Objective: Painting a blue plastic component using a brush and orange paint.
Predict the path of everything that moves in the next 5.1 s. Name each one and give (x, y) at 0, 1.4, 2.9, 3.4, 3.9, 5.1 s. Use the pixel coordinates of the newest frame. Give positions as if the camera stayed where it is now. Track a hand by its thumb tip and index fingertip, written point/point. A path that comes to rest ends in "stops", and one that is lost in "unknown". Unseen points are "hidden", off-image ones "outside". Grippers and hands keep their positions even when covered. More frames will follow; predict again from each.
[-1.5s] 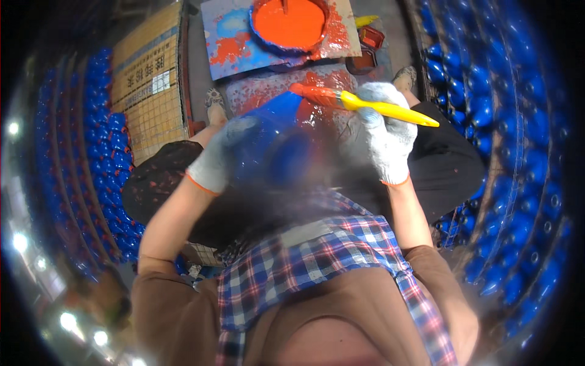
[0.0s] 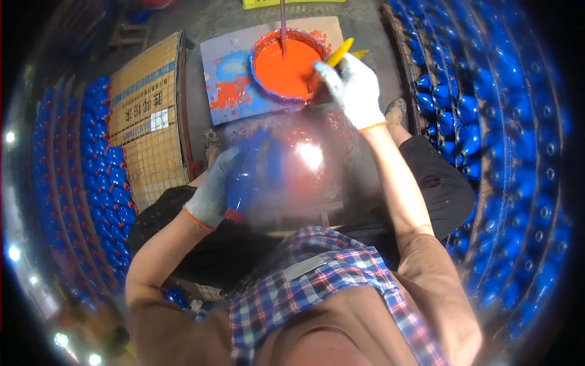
yellow-handled paintbrush: (329, 64) (363, 164) (343, 113) (352, 128) (378, 138) (356, 130)
blue valve housing: (251, 174) (283, 161) (287, 155) (273, 162) (282, 165) (88, 122)
left hand: (235, 149)/(260, 139) (298, 168)/(276, 137) (293, 174)/(287, 132) (266, 159)/(293, 140) (293, 188)/(282, 129) (66, 134)/(92, 103)
right hand: (318, 68)/(335, 74) (354, 168)/(364, 157) (330, 122)/(337, 105) (356, 140)/(357, 125) (384, 151)/(389, 135) (354, 134)/(346, 118)

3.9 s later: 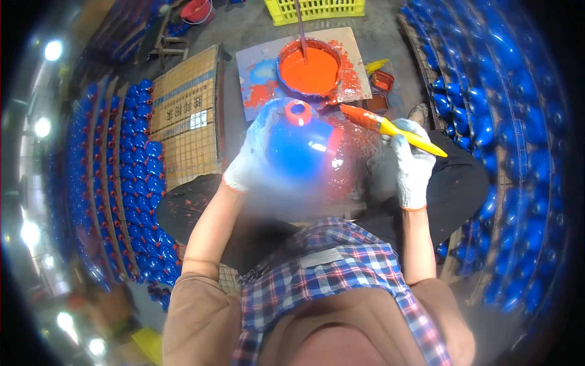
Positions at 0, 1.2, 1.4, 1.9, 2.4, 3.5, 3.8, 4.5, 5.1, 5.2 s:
yellow-handled paintbrush: (389, 127) (357, 105) (321, 76) (283, 62) (283, 85) hidden hidden (436, 5) (392, 120) (399, 117)
blue valve housing: (300, 145) (133, 105) (146, 117) (167, 125) (165, 124) hidden hidden hidden hidden hidden
blue valve housing: hidden hidden hidden hidden hidden hidden hidden (348, 142) (301, 163) (302, 167)
left hand: (309, 166)/(300, 114) (112, 114)/(139, 90) (125, 121)/(142, 104) (177, 123)/(160, 128) (172, 117)/(164, 124) (209, 165)/(199, 162) (169, 153)/(165, 150) (319, 79)/(370, 84) (268, 140)/(313, 143) (282, 144)/(307, 139)
right hand: (395, 138)/(399, 124) (359, 112)/(346, 93) (326, 86)/(319, 69) (283, 62)/(287, 55) (292, 67)/(293, 71) unknown

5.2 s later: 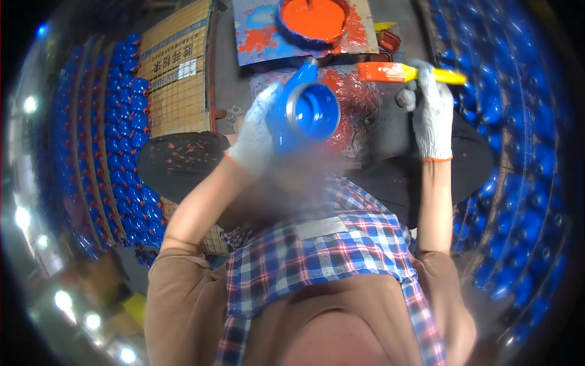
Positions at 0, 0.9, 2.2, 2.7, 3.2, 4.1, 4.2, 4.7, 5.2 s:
yellow-handled paintbrush: (409, 73) (379, 79) (329, 115) (310, 128) (291, 147) (273, 113) (274, 114) (274, 73) (265, 67)
blue valve housing: (302, 112) (299, 107) (265, 81) (293, 88) (298, 99) (290, 95) (292, 96) (298, 101) (296, 105)
silver spray can: hidden hidden (445, 184) (430, 171) (421, 165) (375, 140) (375, 141) (394, 154) (403, 166)
left hand: (281, 84)/(309, 83) (300, 132)/(293, 90) (304, 95)/(308, 71) (302, 96)/(312, 72) (271, 83)/(292, 80) (290, 112)/(295, 78) (291, 113)/(297, 79) (304, 125)/(304, 83) (306, 134)/(300, 82)
right hand: (423, 68)/(409, 67) (368, 82)/(364, 72) (322, 128)/(328, 120) (464, 166)/(473, 167) (409, 159)/(426, 164) (365, 156)/(365, 94) (365, 158)/(366, 95) (377, 180)/(390, 116) (384, 192)/(402, 134)

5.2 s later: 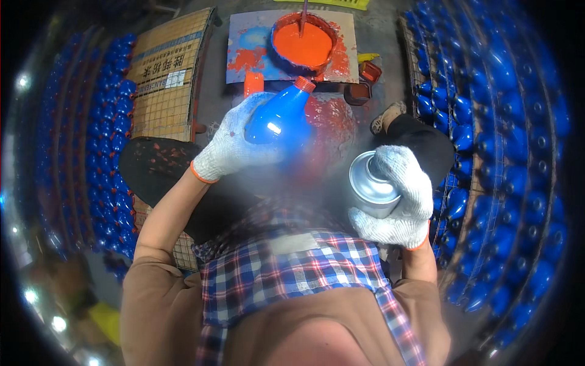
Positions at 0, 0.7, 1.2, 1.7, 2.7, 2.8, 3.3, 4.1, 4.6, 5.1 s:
yellow-handled paintbrush: (253, 87) (250, 137) (249, 166) (262, 148) (354, 124) (378, 114) (358, 88) (366, 104) (392, 83) (345, 46)
blue valve housing: (277, 126) (265, 121) (256, 114) (247, 103) (273, 114) (277, 118) (291, 125) (271, 124) (260, 74) (256, 97)
silver spray can: (373, 186) (421, 182) hidden hidden hidden hidden hidden hidden hidden hidden
left hand: (284, 154)/(283, 105) (262, 135)/(275, 105) (229, 112)/(255, 95) (207, 86)/(258, 77) (247, 88)/(273, 87) (273, 115)/(286, 97) (294, 151)/(293, 103) (270, 118)/(297, 113) (202, 51)/(266, 52) (242, 67)/(266, 78)
right hand: (355, 211)/(373, 157) (411, 186)/(467, 146) (394, 179)/(404, 171) (390, 194)/(398, 199) (356, 131)/(364, 123) (385, 111)/(387, 108) (344, 92)/(351, 79) (381, 109)/(384, 99) (408, 84)/(403, 79) (334, 51)/(343, 53)

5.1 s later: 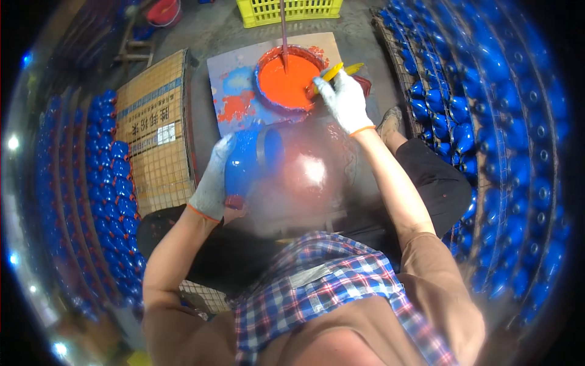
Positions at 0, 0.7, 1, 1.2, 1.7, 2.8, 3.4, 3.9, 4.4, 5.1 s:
yellow-handled paintbrush: (325, 79) (342, 114) (332, 119) (353, 142) (334, 174) (327, 119) (337, 134) (359, 133) (348, 203) (366, 122)
blue valve housing: (250, 163) (293, 180) (301, 181) (292, 178) (272, 157) (282, 167) (257, 170) (267, 173) (263, 168) (172, 127)
left hand: (228, 136)/(255, 137) (283, 201)/(304, 205) (289, 204)/(311, 211) (281, 191)/(294, 177) (269, 146)/(267, 133) (283, 187)/(282, 150) (248, 158)/(286, 155) (241, 158)/(257, 132) (246, 151)/(260, 135) (206, 153)/(145, 105)
right hand: (316, 87)/(325, 86) (351, 96)/(341, 107) (335, 112)/(334, 102) (354, 147)/(353, 128) (328, 196)/(333, 183) (321, 121)/(321, 109) (353, 143)/(353, 128) (370, 143)/(372, 123) (351, 212)/(354, 203) (376, 134)/(380, 120)

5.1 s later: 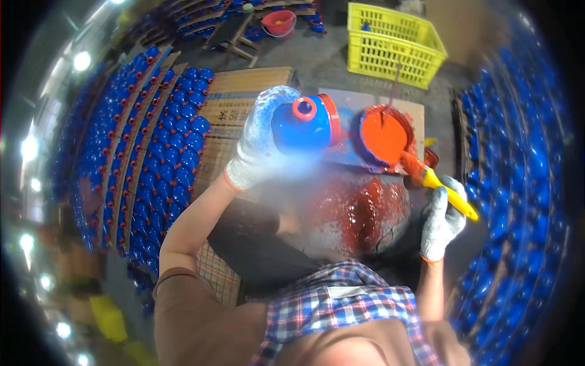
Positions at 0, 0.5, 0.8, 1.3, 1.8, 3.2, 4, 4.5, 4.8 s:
yellow-handled paintbrush: (435, 182) (418, 150) (350, 135) (318, 138) (299, 134) hidden (462, 89) (428, 190) (403, 174)
blue valve housing: (304, 125) (242, 130) (219, 145) (203, 119) (199, 115) hidden hidden hidden hidden
blue valve housing: hidden hidden hidden hidden hidden hidden (394, 166) (341, 205) (346, 210)
left hand: (317, 157)/(294, 98) (244, 127)/(230, 111) (211, 137)/(222, 129) (215, 118)/(195, 115) (202, 116)/(192, 116) (251, 197)/(241, 192) (364, 121)/(383, 126) (342, 226)/(346, 187) (330, 220)/(349, 188)
right hand: (439, 193)/(445, 183) (421, 154)/(422, 143) (353, 142)/(350, 126) (322, 144)/(322, 133) (298, 145)/(296, 130) unknown

